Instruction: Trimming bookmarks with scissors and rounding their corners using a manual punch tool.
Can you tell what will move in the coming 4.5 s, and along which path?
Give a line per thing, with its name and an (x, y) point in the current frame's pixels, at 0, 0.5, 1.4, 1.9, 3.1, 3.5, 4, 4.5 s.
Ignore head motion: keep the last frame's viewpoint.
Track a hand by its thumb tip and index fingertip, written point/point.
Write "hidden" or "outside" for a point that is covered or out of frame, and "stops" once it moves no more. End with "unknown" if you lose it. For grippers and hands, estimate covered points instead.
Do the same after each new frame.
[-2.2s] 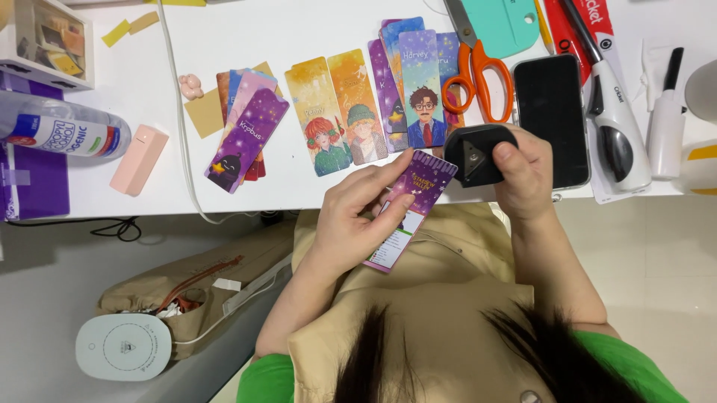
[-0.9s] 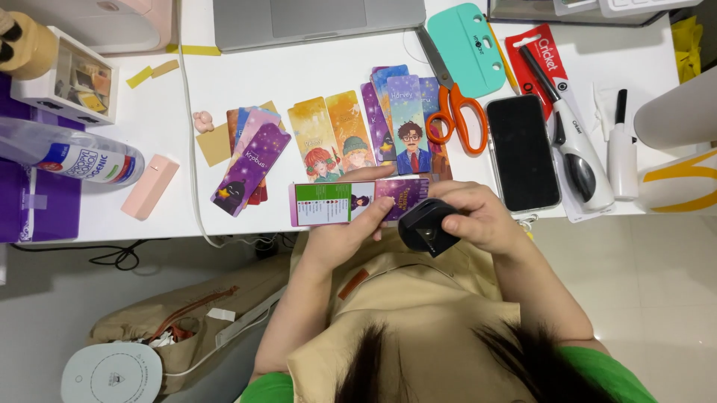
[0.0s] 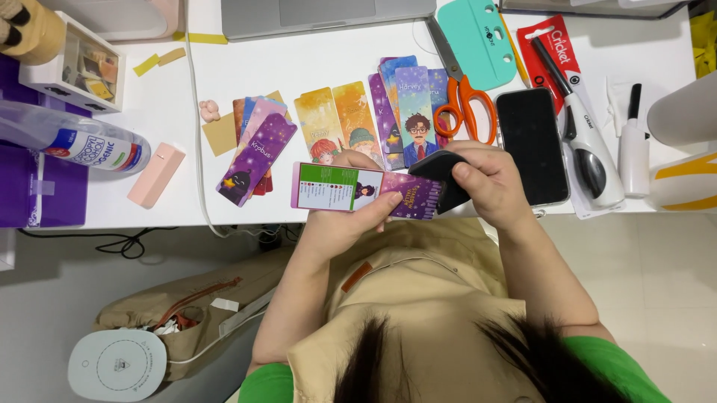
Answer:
black corner rounder punch: (445, 179) (444, 182) (485, 166) (473, 174) (433, 189) (435, 196) (441, 198) (439, 187)
purple Sebastian bookmark: (366, 191) (370, 193) (355, 187) (358, 190) (354, 202) (357, 206) (362, 205) (351, 197)
left hand: (396, 198)/(381, 175) (402, 198)/(389, 179) (386, 190)/(372, 173) (389, 195)/(374, 174) (388, 190)/(371, 166) (391, 192)/(376, 171) (397, 191)/(380, 170) (386, 183)/(367, 164)
right hand: (449, 169)/(433, 174) (445, 174)/(433, 182) (503, 150)/(493, 177) (489, 160)/(486, 186) (434, 195)/(431, 210) (435, 207)/(432, 218) (440, 203)/(434, 219) (444, 191)/(445, 212)

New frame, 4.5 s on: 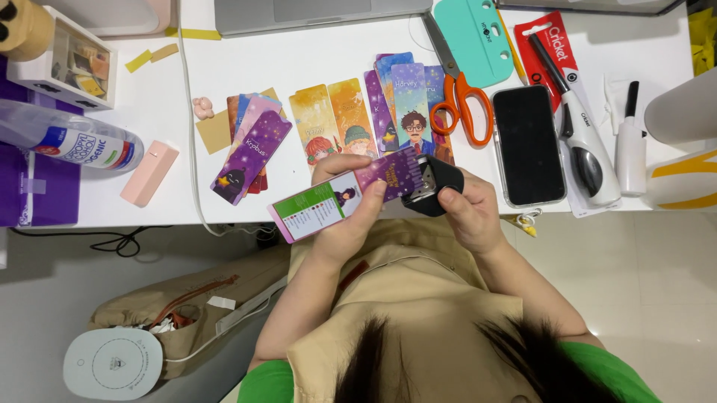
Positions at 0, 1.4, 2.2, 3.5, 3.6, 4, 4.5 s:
black corner rounder punch: (436, 186) (451, 173) (448, 173) (454, 179) (464, 174) (493, 159) (464, 186)
purple Sebastian bookmark: (346, 196) (338, 190) (387, 208) (396, 228) (395, 228) (395, 229) (393, 205)
left hand: (382, 182)/(362, 163) (357, 174)/(365, 156) (389, 183)/(394, 187) (404, 198)/(388, 224) (404, 198)/(388, 224) (405, 199)/(386, 226) (353, 178)/(395, 188)
right hand: (441, 190)/(441, 211) (462, 177)/(449, 191) (458, 166)/(456, 185) (461, 174)/(450, 180) (477, 168)/(463, 177) (524, 149)/(499, 164) (488, 178)/(460, 178)

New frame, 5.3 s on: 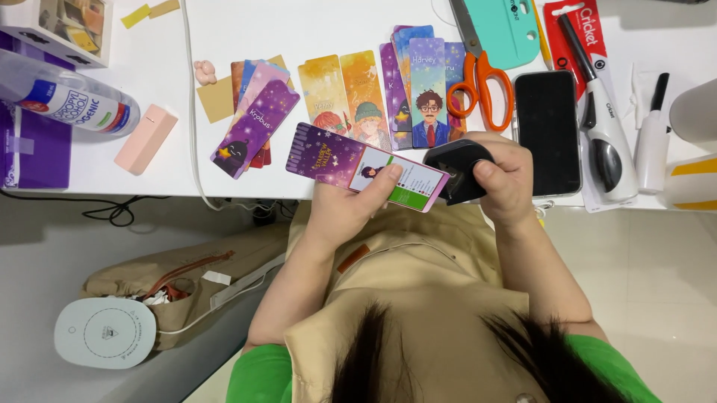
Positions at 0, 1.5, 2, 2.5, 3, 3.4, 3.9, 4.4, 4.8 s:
purple Sebastian bookmark: (366, 168) (366, 159) (375, 163) (373, 159) (341, 157) (371, 137) (379, 134) stops
left hand: (397, 160)/(389, 182) (398, 162)/(394, 181) (402, 161)/(395, 182) (403, 161)/(394, 173) (373, 149)/(359, 124) (396, 153)/(387, 138) (404, 155)/(387, 155) (407, 158)/(390, 160) (409, 158)/(393, 157)
right hand: (470, 167)/(456, 172) (485, 166)/(480, 182) (464, 179)/(457, 188) (457, 171)/(447, 184) (479, 159)/(472, 182) (482, 159)/(479, 183) (466, 163)/(459, 187) (466, 165)/(451, 183) (465, 167)/(459, 185)

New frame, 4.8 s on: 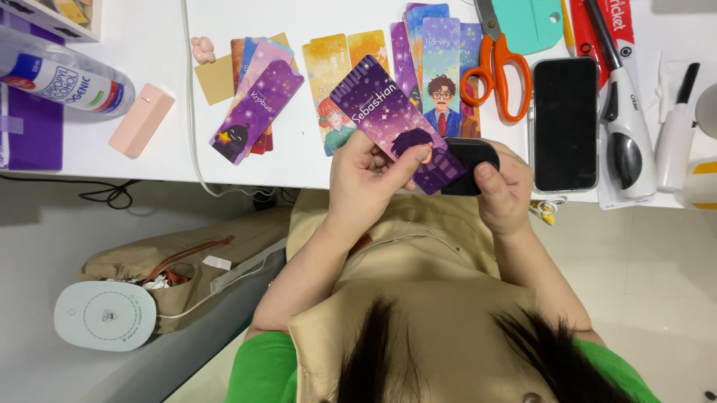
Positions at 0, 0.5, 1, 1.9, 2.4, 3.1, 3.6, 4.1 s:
black corner rounder punch: (470, 166) (501, 147) (497, 150) (488, 143) (475, 143) (492, 129) (444, 191) (445, 201)
purple Sebastian bookmark: (397, 124) (303, 105) (332, 95) stops
purple Krobus bookmark: (257, 112) (257, 112) (258, 111) (394, 168) (420, 188) (413, 166) (369, 138) (382, 142)
left hand: (422, 153)/(406, 151) (321, 128)/(262, 68) (271, 118)/(235, 94) (382, 177)/(374, 169) (401, 185)/(396, 181) (400, 164)/(391, 161) (355, 145)/(362, 162) (380, 151)/(372, 175)
right hand: (479, 162)/(471, 180) (520, 146)/(515, 167) (515, 152)/(503, 162) (504, 141)/(504, 167) (476, 136)/(477, 159) (514, 121)/(499, 143) (454, 187)/(451, 212) (445, 208)/(426, 219)

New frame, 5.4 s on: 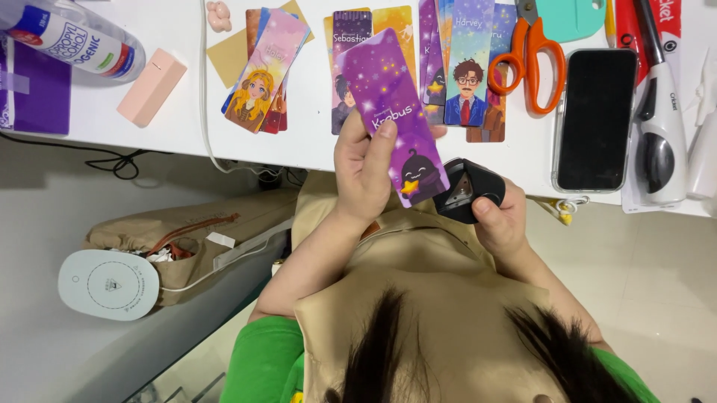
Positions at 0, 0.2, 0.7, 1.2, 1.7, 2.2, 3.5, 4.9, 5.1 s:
black corner rounder punch: (469, 190) (469, 188) (469, 189) (475, 190) (472, 196) (473, 191) (472, 195) (522, 156) (521, 159)
purple Krobus bookmark: (394, 119) (372, 133) (425, 118) (416, 129) (420, 130) (420, 128) (420, 128) (451, 183) (454, 189)
left hand: (397, 119)/(404, 127) (388, 131)/(396, 121) (417, 126)/(376, 82) (412, 141)/(396, 131) (415, 142)/(399, 132) (420, 139)/(402, 129) (417, 145)/(399, 136) (436, 179)/(452, 138) (439, 186)/(460, 149)
right hand: (472, 198)/(468, 212) (478, 198)/(476, 213) (467, 198)/(475, 217) (478, 199)/(479, 216) (469, 205)/(443, 208) (464, 196)/(462, 214) (471, 204)/(459, 213) (528, 153)/(540, 184) (526, 155)/(537, 183)

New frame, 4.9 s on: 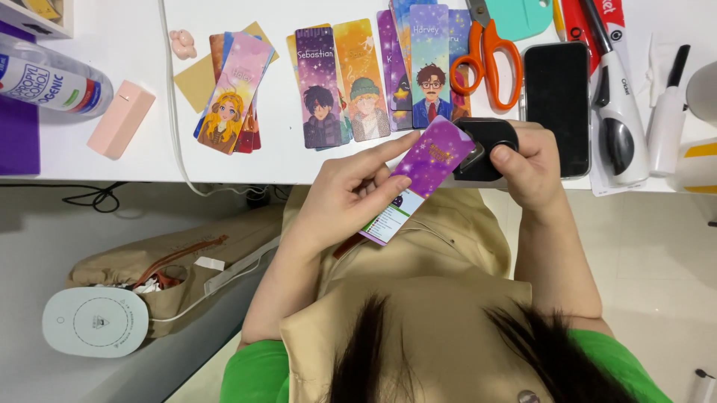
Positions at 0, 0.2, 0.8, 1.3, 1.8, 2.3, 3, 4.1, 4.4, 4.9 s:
black corner rounder punch: (486, 149) (485, 152) (488, 157) (495, 156) (487, 156) (510, 144) (451, 164) (453, 157) (487, 136) (495, 133)
purple Krobus bookmark: (417, 181) (420, 187) (421, 190) (426, 191) (423, 190) (407, 188) (347, 109) (370, 120) (323, 150) (302, 96)
left hand: (403, 179)/(413, 138) (406, 185)/(421, 148) (411, 186)/(424, 149) (413, 188)/(429, 150) (410, 186)/(425, 147) (401, 184)/(418, 150) (377, 135)/(376, 146) (397, 150)/(394, 161) (326, 137)/(325, 110) (293, 130)/(277, 83)
right hand: (490, 146)/(507, 174) (489, 148)/(504, 174) (489, 154)/(498, 177) (494, 155)/(508, 176) (487, 151)/(499, 177) (532, 149)/(474, 129) (476, 157)/(443, 164) (449, 152)/(449, 174) (489, 127)/(471, 155) (511, 127)/(497, 153)

